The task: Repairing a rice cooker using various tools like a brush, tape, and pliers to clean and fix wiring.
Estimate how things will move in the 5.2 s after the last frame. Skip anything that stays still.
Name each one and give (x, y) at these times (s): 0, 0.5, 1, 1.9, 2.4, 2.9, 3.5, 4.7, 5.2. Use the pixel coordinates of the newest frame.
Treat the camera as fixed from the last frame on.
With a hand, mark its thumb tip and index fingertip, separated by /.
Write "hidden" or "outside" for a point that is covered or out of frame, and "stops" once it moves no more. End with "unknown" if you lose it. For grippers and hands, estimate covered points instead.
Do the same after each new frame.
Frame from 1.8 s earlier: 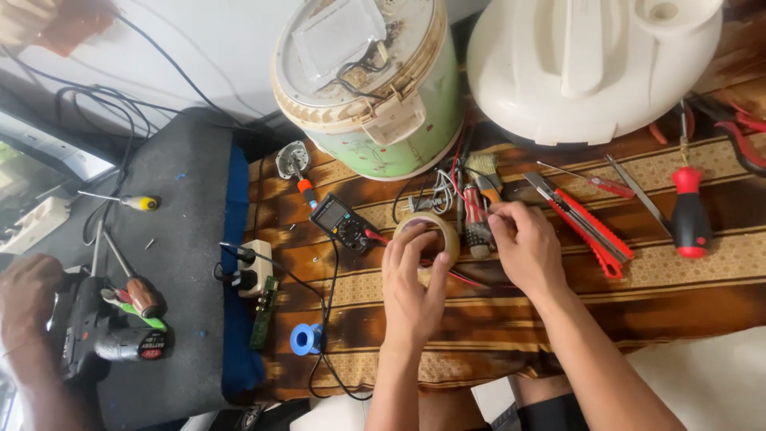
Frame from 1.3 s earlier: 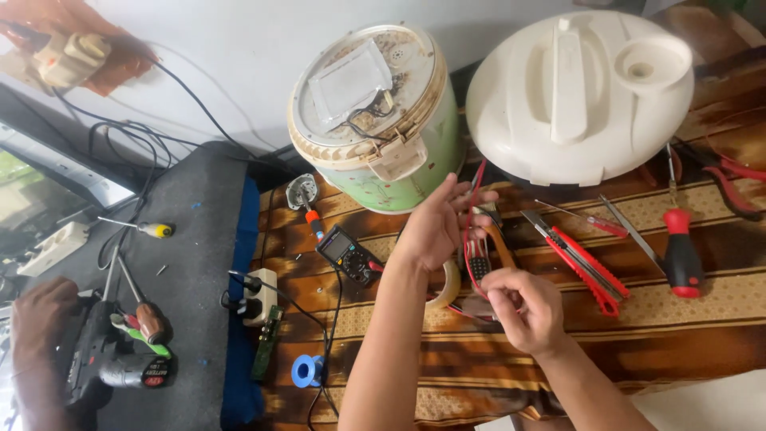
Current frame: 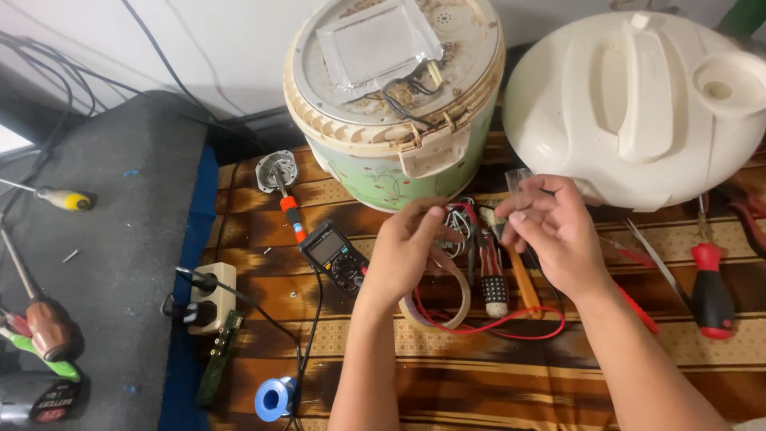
strip of clear tape: (519, 183) (495, 204) (490, 216) (487, 222) (489, 225) (488, 236) (483, 240) (486, 245) (495, 235)
red multimeter test lead: (485, 327) (513, 302) (525, 309) (518, 315) (499, 313) (498, 321) (511, 318) (471, 344) (456, 365)
left hand: (438, 210)/(447, 202) (422, 204)/(423, 194) (442, 213)/(448, 198) (446, 212)/(443, 210) (407, 212)/(402, 219) (433, 230)/(422, 235) (438, 227)/(437, 225) (468, 221)/(469, 212) (466, 222)/(481, 216)
right hand: (516, 216)/(525, 190) (515, 216)/(512, 198) (513, 218)/(504, 209) (512, 219)/(500, 218) (498, 224)/(504, 217) (494, 236)/(500, 213) (493, 237)/(497, 229) (496, 237)/(488, 235) unknown

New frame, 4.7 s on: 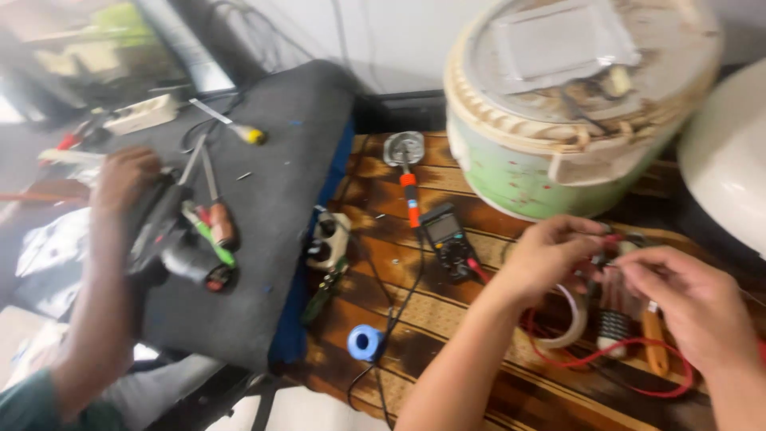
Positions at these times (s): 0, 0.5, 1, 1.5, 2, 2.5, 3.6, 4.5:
strip of clear tape: (613, 273) (621, 268) (626, 265) (619, 265) (610, 265) (598, 265) (594, 266) (602, 271)
red multimeter test lead: (592, 356) (584, 362) (596, 360) (620, 293) (594, 362) (606, 351) stops
left hand: (601, 241)/(603, 234) (595, 244)/(614, 242) (604, 256)/(614, 246) (601, 250)/(598, 247) (590, 252)/(597, 252) (587, 240)/(601, 241) (589, 234)/(605, 236) (604, 253)/(607, 243)

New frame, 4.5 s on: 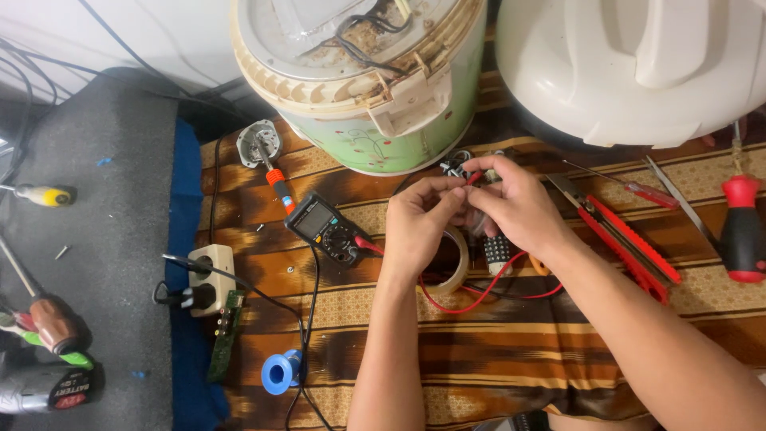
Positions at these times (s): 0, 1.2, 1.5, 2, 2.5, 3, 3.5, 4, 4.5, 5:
strip of clear tape: (469, 213) (469, 216) (472, 214) (473, 211) (472, 206) (472, 202) (472, 199) (470, 199) (472, 201) (472, 195)
left hand: (464, 195)/(466, 184) (460, 208)/(460, 180) (462, 212)/(459, 173) (453, 207)/(454, 187) (451, 203)/(458, 191) (461, 202)/(459, 190) (460, 203)/(459, 195) (461, 202)/(462, 193) (467, 208)/(456, 199) (462, 211)/(439, 216)
right hand: (464, 195)/(459, 170) (472, 197)/(469, 172) (477, 192)/(476, 173) (486, 188)/(486, 173) (484, 183)/(474, 187) (479, 188)/(476, 182) (478, 190)/(478, 184) (476, 192)/(469, 187) (475, 192)/(473, 185) (478, 193)/(479, 189)

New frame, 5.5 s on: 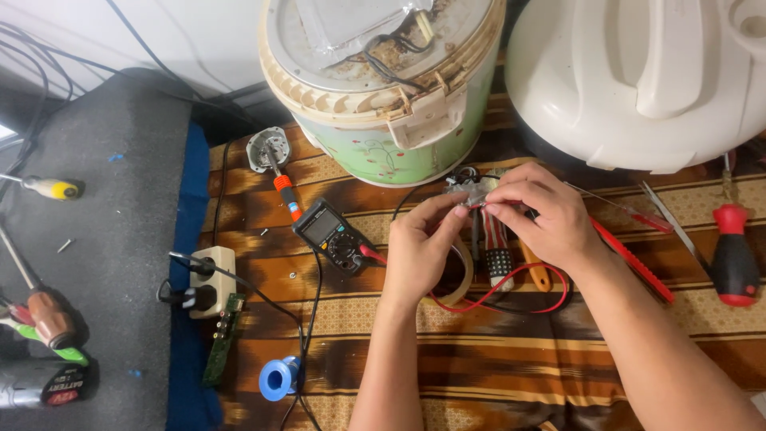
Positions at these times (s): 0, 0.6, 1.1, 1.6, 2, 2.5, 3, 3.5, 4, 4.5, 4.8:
strip of clear tape: (474, 195) (475, 193) (478, 199) (478, 199) (467, 217) (468, 216) (472, 212) (474, 208) (471, 210) (468, 203) (467, 198)
left hand: (467, 211)/(472, 196) (462, 214)/(474, 188) (461, 216)/(485, 196) (457, 210)/(477, 191) (451, 212)/(460, 191) (461, 222)/(456, 215) (470, 222)/(457, 210) (471, 210)/(453, 204) (471, 211)/(455, 205) (462, 206)/(439, 198) (465, 211)/(451, 224)
right hand: (486, 200)/(484, 197) (483, 207)/(487, 190) (483, 210)/(483, 194) (480, 205)/(475, 204) (486, 210)/(474, 212) (490, 221)/(478, 232) (483, 209)/(483, 200) (482, 203)/(482, 202) (477, 210)/(477, 204) (482, 202)/(477, 197) (485, 202)/(482, 197)

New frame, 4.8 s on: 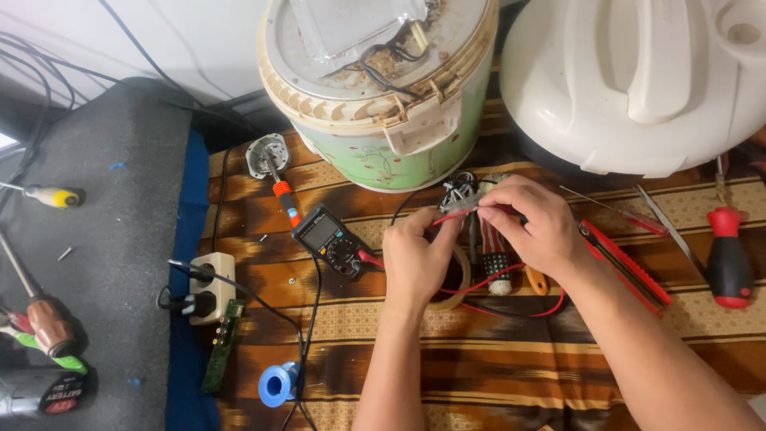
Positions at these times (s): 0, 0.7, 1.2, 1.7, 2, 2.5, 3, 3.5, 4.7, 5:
strip of clear tape: (464, 204) (464, 197) (460, 200) (459, 202) (459, 207) (449, 221) (448, 223) (451, 223) (463, 218) (465, 218)
left hand: (462, 216)/(449, 230) (460, 216)/(465, 203) (453, 220)/(456, 204) (451, 218)/(455, 197) (447, 215)/(450, 210) (435, 213)/(447, 215) (435, 214)/(448, 214) (439, 213)/(449, 230) (471, 225)/(465, 218) (463, 227)/(459, 220)
right hand: (482, 207)/(479, 203) (477, 211)/(478, 200) (475, 209)/(472, 215) (479, 205)/(462, 201) (479, 207)/(460, 208) (471, 220)/(457, 214) (471, 224)/(458, 222) (475, 227)/(461, 227) (482, 213)/(482, 203) (475, 214)/(476, 208)

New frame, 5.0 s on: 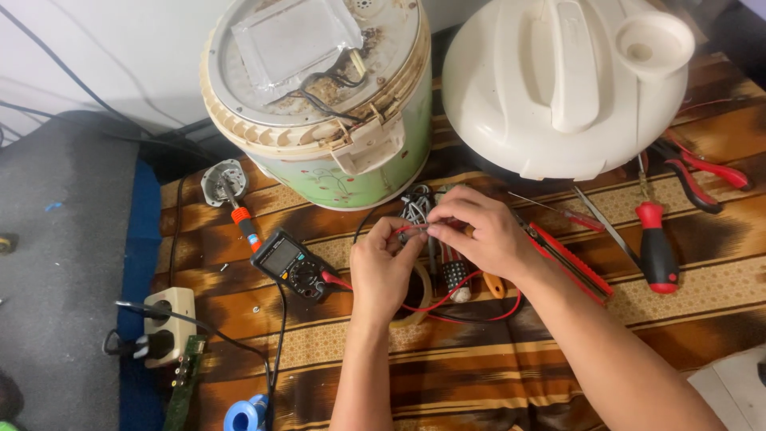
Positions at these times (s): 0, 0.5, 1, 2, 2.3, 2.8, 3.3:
strip of clear tape: (421, 231) (420, 230) (412, 230) (416, 213) stops
left hand: (421, 240)/(417, 233) (419, 235)/(414, 230) (407, 236)/(400, 229) (409, 231)/(412, 224) (409, 230)/(415, 224) (410, 230)/(417, 225) (410, 226)/(415, 217)
right hand: (431, 227)/(430, 221) (427, 223)/(428, 225) (419, 226)/(425, 223) (424, 223)/(433, 209) (428, 212)/(446, 244) (429, 216)/(430, 229) (432, 209)/(425, 219)

